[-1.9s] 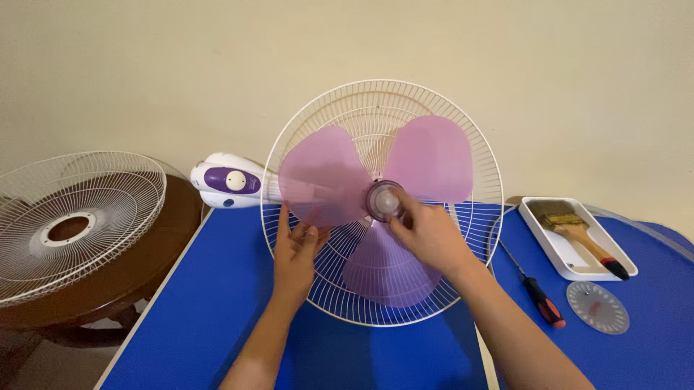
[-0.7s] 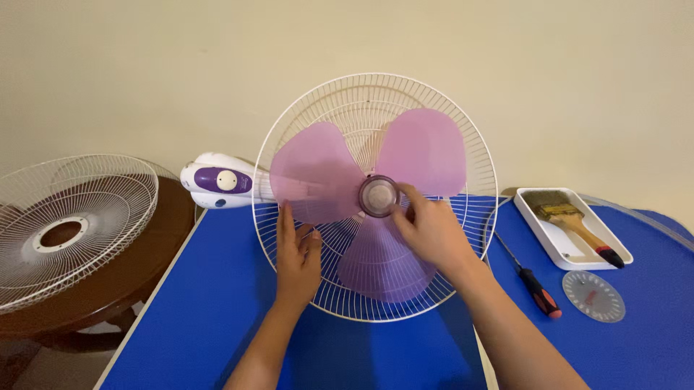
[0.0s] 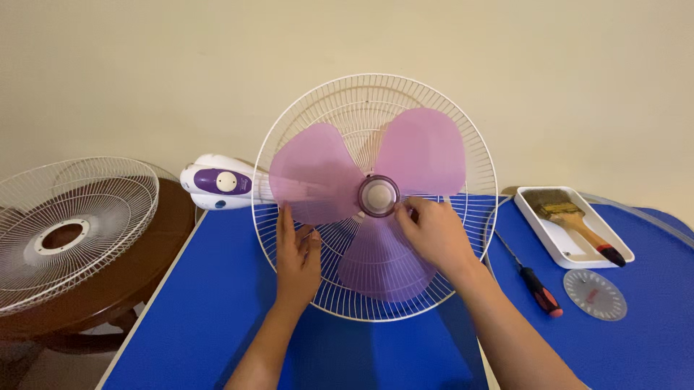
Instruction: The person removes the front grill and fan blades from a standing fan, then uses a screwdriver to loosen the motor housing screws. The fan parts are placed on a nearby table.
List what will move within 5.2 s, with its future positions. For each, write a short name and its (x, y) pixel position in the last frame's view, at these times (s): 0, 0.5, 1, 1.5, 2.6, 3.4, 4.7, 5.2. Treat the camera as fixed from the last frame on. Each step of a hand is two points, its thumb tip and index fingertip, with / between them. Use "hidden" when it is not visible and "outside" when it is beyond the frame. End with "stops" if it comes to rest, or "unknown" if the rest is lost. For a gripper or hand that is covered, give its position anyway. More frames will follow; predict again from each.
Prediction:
translucent round blade cap: (377, 196) (378, 197) (377, 197) (378, 197) (504, 251) (533, 262) (540, 258) (540, 258)
left hand: (316, 231)/(287, 203) (317, 234)/(288, 203) (316, 234)/(287, 203) (318, 233)/(288, 204) (400, 300)/(406, 272) (448, 342)/(453, 317) (353, 258)/(345, 245) (321, 231)/(308, 215)
right hand: (398, 210)/(404, 208) (398, 211)/(399, 201) (393, 211)/(397, 189) (383, 208)/(395, 185) (501, 265)/(517, 239) (538, 269)/(541, 254) (418, 240)/(413, 233) (413, 225)/(410, 223)

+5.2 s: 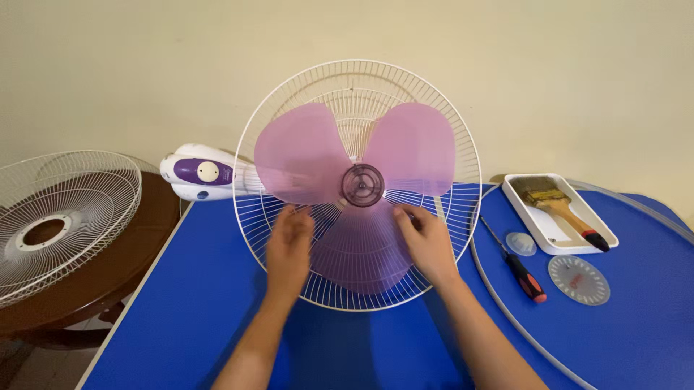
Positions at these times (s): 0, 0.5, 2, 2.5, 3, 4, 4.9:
purple three-blade fan propeller: (362, 185) (367, 184) (469, 186) (657, 229) outside outside (673, 300)
left hand: (307, 222)/(294, 207) (285, 200)/(288, 181) (364, 235)/(370, 204) (503, 273)/(511, 263) (594, 334)/(587, 299) (598, 379)/(589, 367) (277, 236)/(231, 217)
right hand: (399, 214)/(397, 212) (390, 186)/(377, 196) (473, 201)/(454, 209) (625, 279)/(589, 273) outside outside (471, 210)/(470, 212)

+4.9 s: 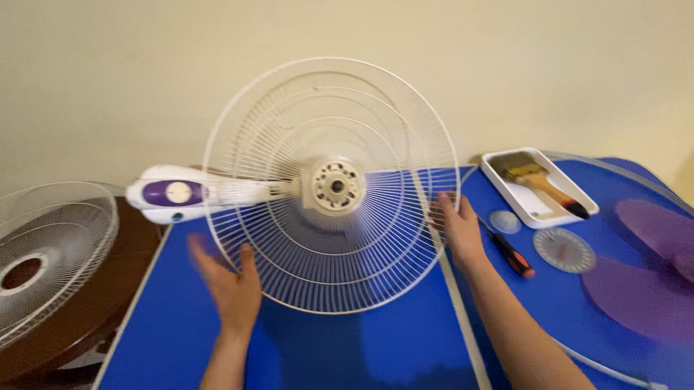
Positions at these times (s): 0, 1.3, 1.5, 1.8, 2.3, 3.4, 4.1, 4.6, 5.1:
left hand: (245, 246)/(194, 233) (318, 228)/(296, 196) (328, 228)/(320, 193) (329, 231)/(325, 194) (329, 231)/(322, 194) (332, 231)/(308, 187) stops
right hand: (443, 194)/(443, 195) (349, 214)/(368, 179) (329, 215)/(347, 179) (330, 212)/(342, 179) (331, 213)/(340, 178) (338, 215)/(334, 181) (326, 210)/(340, 181) (324, 215)/(349, 183) (339, 217)/(330, 185)

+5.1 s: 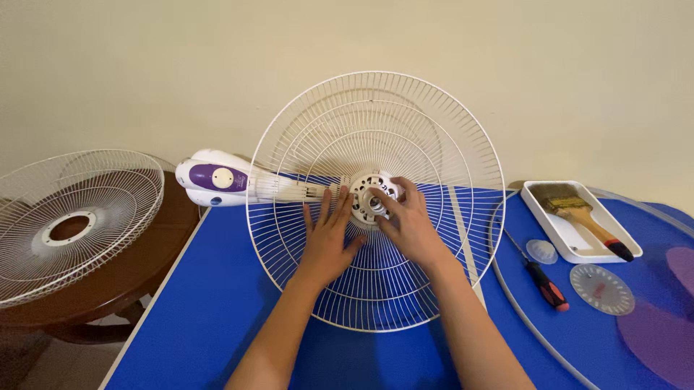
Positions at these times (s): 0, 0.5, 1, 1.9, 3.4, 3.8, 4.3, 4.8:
left hand: (365, 240)/(350, 193) (365, 239)/(348, 192) (365, 241)/(349, 193) (365, 240)/(349, 193) (369, 245)/(346, 176) stops
right hand: (378, 225)/(373, 192) (365, 215)/(382, 188) (360, 218)/(391, 197) (371, 217)/(378, 189) (370, 222)/(385, 186) (368, 218)/(386, 190) (363, 215)/(392, 190) (366, 216)/(393, 194)

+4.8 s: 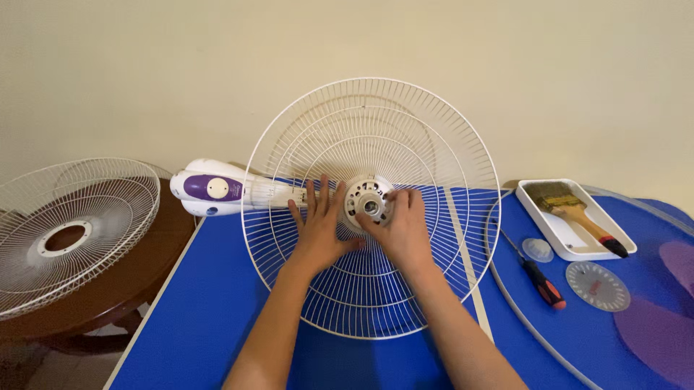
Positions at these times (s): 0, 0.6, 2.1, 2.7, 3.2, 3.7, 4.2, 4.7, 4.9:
right hand: (361, 221)/(388, 198) (358, 221)/(387, 199) (365, 225)/(386, 191) (361, 221)/(383, 194) (361, 224)/(382, 192) (366, 228)/(377, 197) (359, 224)/(388, 201) (384, 226)/(384, 192) (369, 228)/(388, 201)

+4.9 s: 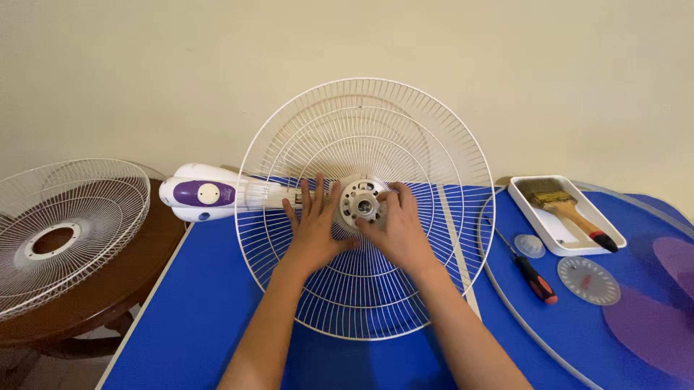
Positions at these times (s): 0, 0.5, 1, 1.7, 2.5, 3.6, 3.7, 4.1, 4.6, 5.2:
right hand: (363, 225)/(381, 198) (365, 223)/(380, 187) (365, 231)/(372, 190) (362, 228)/(373, 190) (351, 222)/(382, 197) (354, 221)/(375, 198) (358, 226)/(370, 195) (349, 218)/(383, 201) (358, 228)/(376, 192) (358, 228)/(368, 190)

